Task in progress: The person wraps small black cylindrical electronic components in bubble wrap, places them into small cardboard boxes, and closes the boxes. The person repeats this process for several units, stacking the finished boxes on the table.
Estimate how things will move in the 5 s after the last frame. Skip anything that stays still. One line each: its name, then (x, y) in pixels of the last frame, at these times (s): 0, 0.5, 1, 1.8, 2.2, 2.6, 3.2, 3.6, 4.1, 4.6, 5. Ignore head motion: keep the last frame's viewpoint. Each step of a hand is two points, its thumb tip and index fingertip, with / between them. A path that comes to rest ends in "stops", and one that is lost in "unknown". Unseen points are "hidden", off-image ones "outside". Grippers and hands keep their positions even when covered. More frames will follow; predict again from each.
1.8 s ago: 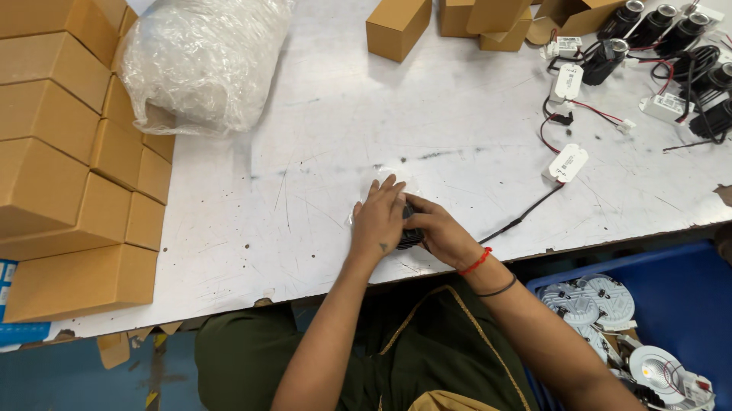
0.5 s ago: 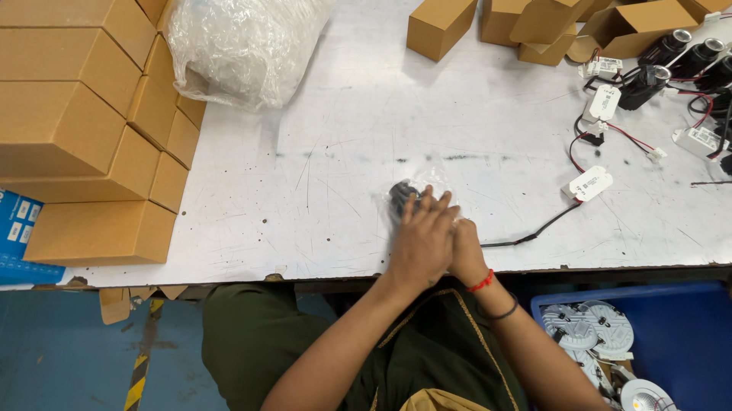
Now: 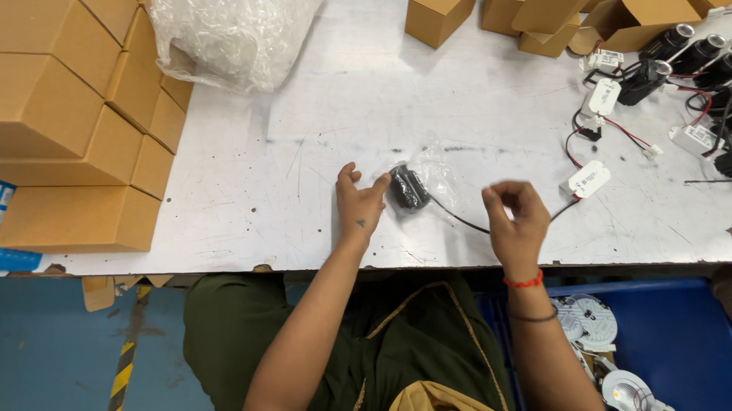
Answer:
black cylindrical light with wired white driver: (408, 188) (436, 182) (445, 253) (560, 113) (544, 198) (523, 230) (463, 236) (467, 230) (477, 225) (480, 202) (525, 159)
small clear plastic bag: (419, 182) (434, 178) (438, 251) (555, 101) (546, 193) (518, 229) (464, 229) (466, 224) (476, 218) (480, 196) (525, 154)
left hand: (394, 177)/(359, 162) (417, 198)/(398, 165) (490, 203)/(464, 166) (473, 242)/(514, 227) (462, 240)/(452, 194) (445, 231)/(430, 182) (448, 202)/(419, 169) (449, 195)/(441, 181) (455, 190)/(449, 182) (480, 194)/(430, 170) (499, 155)/(469, 144)
right hand: (479, 190)/(483, 186) (424, 193)/(439, 163) (453, 293)/(449, 210) (533, 114)/(614, 78) (570, 206)/(566, 165) (556, 236)/(515, 188) (428, 270)/(492, 215) (441, 258)/(490, 221) (450, 247)/(502, 209) (461, 232)/(505, 200) (502, 179)/(539, 157)

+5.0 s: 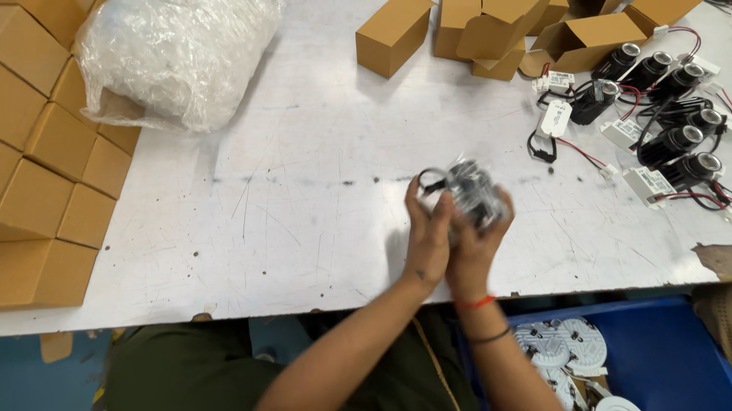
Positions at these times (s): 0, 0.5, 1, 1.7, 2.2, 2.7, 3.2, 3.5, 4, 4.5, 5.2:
black cylindrical light with wired white driver: (472, 194) (501, 139) (505, 157) (540, 165) (314, 194) (343, 195) (362, 198) (367, 207) (385, 224) hidden hidden
small clear plastic bag: (472, 190) (502, 132) (505, 152) (540, 154) (311, 190) (335, 192) (357, 194) (364, 199) hidden hidden hidden
small brown cardboard box: (392, 38) (405, 12) (355, 164) (319, 221) (303, 259) (315, 253) (348, 263) (354, 250) (360, 260) (375, 248) (370, 250)
left hand: (443, 194)/(420, 179) (411, 49)/(379, 11) (323, 220)/(321, 162) (333, 199)/(255, 125) (294, 195)/(254, 137) (319, 205)/(290, 148) (344, 208)/(322, 148) (357, 212)/(344, 170) (351, 211)/(328, 161) (373, 208)/(371, 192) (411, 285)/(355, 192)
right hand: (452, 216)/(484, 193) (499, 153)/(514, 132) (502, 168)/(513, 152) (490, 204)/(572, 170) (350, 228)/(325, 190) (369, 212)/(326, 168) (383, 220)/(370, 171) (386, 228)/(363, 182) (394, 210)/(396, 211) (419, 213)/(407, 189) (393, 276)/(387, 246)

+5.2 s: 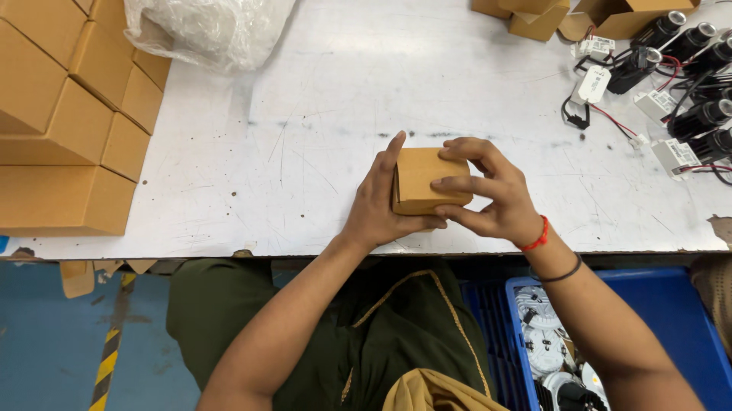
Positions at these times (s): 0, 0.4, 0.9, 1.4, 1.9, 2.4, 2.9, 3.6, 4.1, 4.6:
small brown cardboard box: (432, 180) (433, 179) (425, 173) (133, 150) outside outside outside (14, 175) stops
small clear plastic bag: hidden hidden hidden hidden hidden hidden hidden (225, 68) (250, 69) (382, 168)
left hand: (447, 230)/(402, 134) (445, 230)/(402, 131) (437, 219)/(397, 129) (63, 155)/outside outside outside outside (290, 121)/(249, 89) (231, 100)/(193, 84) (361, 168)/(360, 148)
right hand: (436, 216)/(435, 186) (438, 198)/(437, 176) (432, 199)/(427, 185) (446, 159)/(443, 156) (428, 173)/(431, 174) (424, 177)/(427, 179) (422, 178)/(425, 175) (240, 91)/(232, 44) (273, 60)/(276, 54) (420, 158)/(425, 147)

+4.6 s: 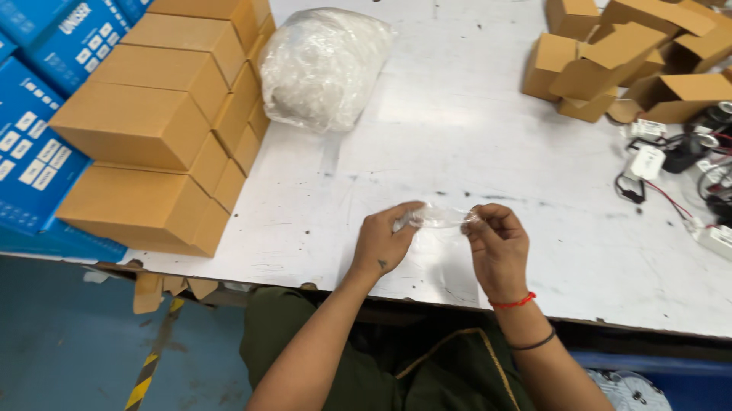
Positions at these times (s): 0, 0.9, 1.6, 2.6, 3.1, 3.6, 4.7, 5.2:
small clear plastic bag: (439, 226) (438, 221) (449, 245) (475, 259) (486, 244) (456, 224) (430, 218) (455, 221)
black cylindrical light with wired white driver: (684, 153) (684, 153) (684, 153) (684, 153) (684, 153) (705, 148) (534, 202) (483, 256)
left hand: (420, 224)/(420, 208) (403, 222)/(404, 215) (465, 287)/(467, 286) (434, 232)/(418, 207) (515, 284)/(500, 228) (465, 243)/(470, 232) (448, 213)/(453, 206) (475, 230)/(484, 223)
right hand: (475, 220)/(480, 210) (457, 283)/(451, 268) (401, 235)/(422, 219) (470, 295)/(472, 258) (484, 274)/(478, 258) (601, 201)/(610, 199) (522, 197)/(529, 186) (482, 238)/(464, 234)

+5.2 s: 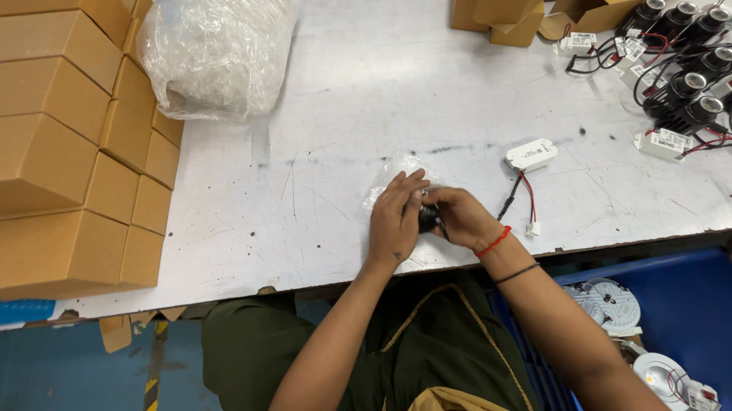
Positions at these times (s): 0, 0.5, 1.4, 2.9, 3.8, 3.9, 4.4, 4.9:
small clear plastic bag: (395, 185) (391, 185) (387, 189) (384, 195) (380, 186) (371, 181) (368, 185) (385, 188)
black cylindrical light with wired white driver: (426, 217) (422, 206) (378, 193) (370, 195) (380, 199) (372, 197) (372, 195) (389, 199)
left hand: (416, 191)/(425, 181) (408, 192)/(416, 181) (433, 203)/(431, 192) (391, 186)/(377, 184) (415, 206)/(391, 165) (401, 198)/(392, 165) (416, 203)/(391, 167) (426, 210)/(400, 169)
right hand: (427, 196)/(410, 196) (415, 215)/(415, 189) (419, 201)/(413, 198) (483, 204)/(487, 189) (473, 155)/(418, 148) (472, 150)/(436, 140) (435, 184)/(425, 168) (442, 178)/(432, 162)

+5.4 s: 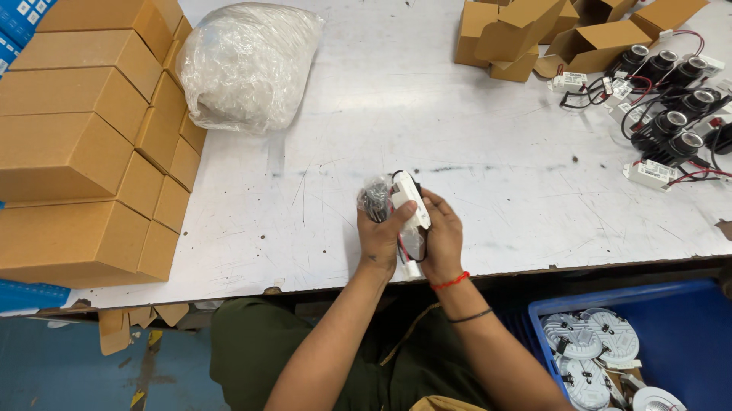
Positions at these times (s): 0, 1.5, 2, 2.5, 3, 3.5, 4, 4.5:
small clear plastic bag: (375, 198) (512, 149) (520, 138) (512, 146) (515, 177) (453, 163) (434, 192) (405, 187)
black cylindrical light with wired white driver: (377, 202) (522, 149) (530, 141) (521, 145) (520, 179) (458, 169) (434, 188) (406, 185)
small brown cardboard box: (516, 30) (516, 30) (541, 20) (435, 106) (431, 205) (381, 204) (402, 204) (392, 209)
left hand: (418, 208)/(403, 188) (460, 136)/(434, 123) (509, 61)/(495, 50) (370, 115)/(377, 104) (375, 163)/(378, 164) (393, 155)/(394, 160) (380, 160)/(389, 168) (363, 162)/(373, 173)
right hand: (433, 198)/(419, 190) (512, 154)/(535, 133) (516, 148)/(535, 129) (509, 152)/(534, 134) (520, 173)/(539, 150) (475, 177)/(467, 135) (443, 196)/(441, 154) (399, 198)/(400, 169)

